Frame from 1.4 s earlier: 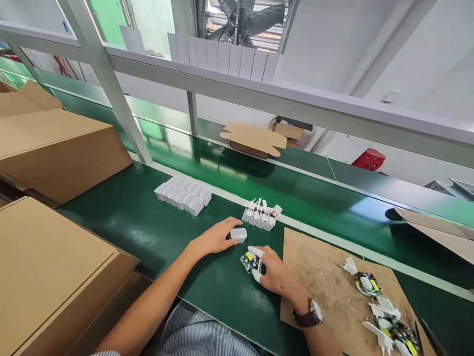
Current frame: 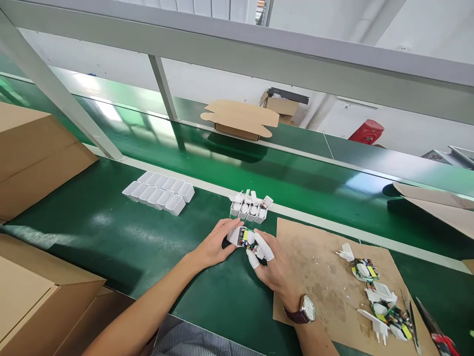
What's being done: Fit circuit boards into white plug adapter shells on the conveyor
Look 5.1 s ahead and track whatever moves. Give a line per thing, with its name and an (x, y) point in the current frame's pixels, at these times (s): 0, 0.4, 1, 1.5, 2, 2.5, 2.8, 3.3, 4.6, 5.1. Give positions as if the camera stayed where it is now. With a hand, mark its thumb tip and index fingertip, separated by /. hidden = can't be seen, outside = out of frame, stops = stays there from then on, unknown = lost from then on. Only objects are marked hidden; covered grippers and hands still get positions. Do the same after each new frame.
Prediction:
white adapter shell: (235, 235) (234, 237) (235, 237) (237, 241) (240, 237) (241, 236) (241, 241) (241, 240) (245, 244) (215, 204)
left hand: (236, 242)/(241, 218) (236, 243)/(241, 219) (236, 243)/(242, 220) (242, 250)/(246, 225) (235, 240)/(239, 218) (237, 241)/(233, 211) (240, 246)/(233, 212) (232, 241)/(235, 217) (245, 253)/(241, 230) (220, 211)/(212, 190)
right hand: (254, 249)/(255, 230) (254, 250)/(254, 231) (253, 249)/(254, 231) (249, 252)/(251, 233) (248, 247)/(240, 232) (247, 247)/(240, 232) (247, 248)/(238, 236) (246, 248)/(240, 235) (251, 240)/(240, 236) (253, 245)/(249, 233)

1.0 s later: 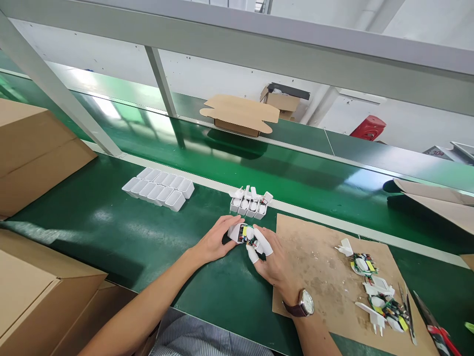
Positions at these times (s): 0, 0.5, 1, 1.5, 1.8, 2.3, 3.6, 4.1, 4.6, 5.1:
white adapter shell: (235, 232) (237, 237) (239, 233) (241, 232) (241, 236) (241, 235) (246, 241) (215, 201) (227, 202) (227, 202)
left hand: (236, 239)/(242, 216) (242, 245)/(246, 220) (235, 236)/(239, 214) (237, 236)/(233, 207) (240, 241)/(233, 208) (232, 237)/(235, 213) (245, 248)/(241, 225) (220, 207)/(212, 186) (216, 201)/(217, 184) (205, 195)/(200, 200)
right hand: (253, 244)/(254, 226) (249, 248)/(251, 228) (248, 242)/(240, 227) (247, 242)/(240, 228) (247, 243)/(238, 231) (246, 243)/(240, 230) (251, 235)/(240, 232) (253, 241)/(249, 228) (251, 244)/(245, 234) (241, 248)/(237, 235)

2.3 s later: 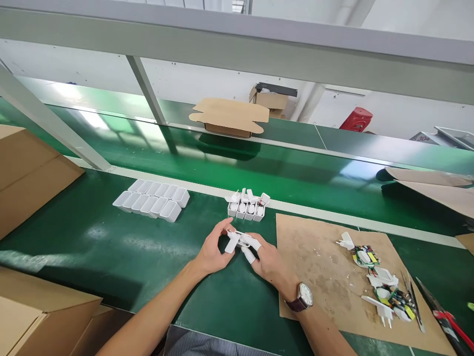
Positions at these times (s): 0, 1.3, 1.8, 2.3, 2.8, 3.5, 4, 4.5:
white adapter shell: (241, 240) (246, 244) (211, 206) (224, 207) stops
white adapter shell: hidden hidden hidden hidden (187, 198) (231, 232) stops
circuit board with white plug cap: (366, 255) (366, 255) (366, 255) (366, 255) (366, 255) (365, 252) (272, 263) (257, 254)
left hand: (232, 242)/(232, 218) (246, 254)/(239, 230) (217, 212)/(207, 192) (212, 207)/(212, 189) (199, 203)/(194, 209) (237, 241)/(234, 223) (235, 240)/(235, 221) (236, 241)/(232, 216)
right hand: (247, 248)/(239, 235) (251, 239)/(240, 236) (254, 245)/(248, 232) (252, 248)/(244, 239) (242, 253)/(237, 240) (365, 254)/(368, 245) (285, 270)/(262, 252) (321, 225)/(319, 209)

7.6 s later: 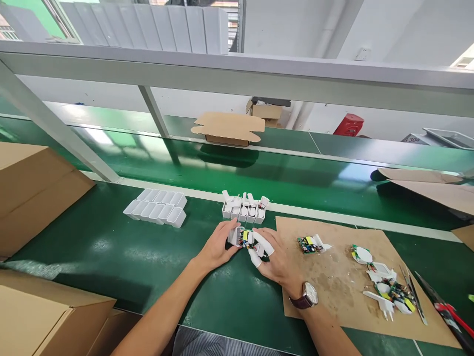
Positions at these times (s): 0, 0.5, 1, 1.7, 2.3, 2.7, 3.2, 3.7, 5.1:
white adapter shell: (234, 236) (236, 237) (236, 237) (235, 236) (239, 240) (243, 239) stops
left hand: (237, 242)/(237, 218) (239, 242)/(240, 219) (238, 242)/(240, 220) (238, 242)/(241, 220) (241, 249)/(243, 223) (235, 246)/(242, 222) (243, 248)/(240, 220) (245, 252)/(236, 217) (240, 243)/(237, 220)
right hand: (256, 247)/(252, 230) (255, 248)/(251, 228) (256, 248)/(250, 228) (254, 248)/(250, 227) (248, 251)/(248, 230) (252, 246)/(244, 238) (249, 245)/(242, 237) (249, 247)/(242, 240) (248, 250)/(240, 236)

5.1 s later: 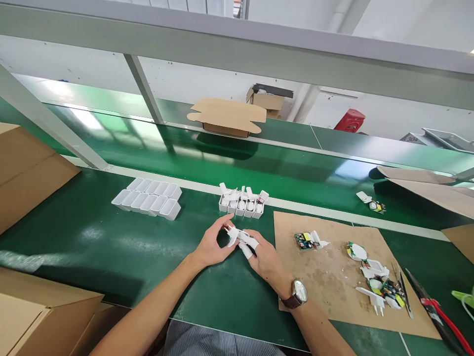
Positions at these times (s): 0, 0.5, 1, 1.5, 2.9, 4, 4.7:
batch of white shells with boards fitted: (242, 204) (242, 204) (242, 204) (242, 204) (242, 204) (249, 195) (205, 167)
white adapter shell: (240, 236) (240, 237) (239, 236) (242, 242) (209, 199) (203, 199) (204, 191)
left hand: (236, 239)/(234, 216) (236, 239)/(235, 216) (238, 241)/(234, 214) (249, 259)/(242, 225) (216, 205)/(205, 192) (231, 203)/(228, 188) (213, 185)/(200, 169)
right hand: (244, 246)/(237, 232) (244, 245)/(239, 232) (243, 243)/(238, 232) (248, 235)/(237, 233) (256, 237)/(253, 225) (261, 201)/(259, 189) (287, 191)/(285, 185)

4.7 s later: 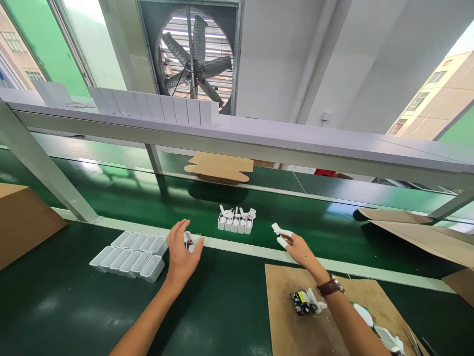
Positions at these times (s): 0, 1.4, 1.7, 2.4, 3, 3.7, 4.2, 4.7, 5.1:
white adapter shell: (192, 243) (244, 262) stops
circuit board with white plug cap: (301, 302) hidden (229, 305) (237, 291) (235, 298) (233, 296) (234, 296) (236, 295) (228, 299)
white adapter shell: hidden (179, 273) (212, 275) (216, 288) (212, 292) (212, 292) (212, 292) (210, 293) (217, 295)
circuit board with white plug cap: (244, 244) (244, 244) (244, 244) (244, 244) (244, 244) (291, 247) (307, 309) stops
left hand: (202, 237)/(190, 221) (181, 281)/(180, 280) (217, 288)/(213, 285) (216, 302)/(223, 271) (222, 243)/(229, 233) (280, 253)/(290, 236) (297, 303)/(304, 288) (218, 317)/(217, 269) (222, 304)/(224, 270)

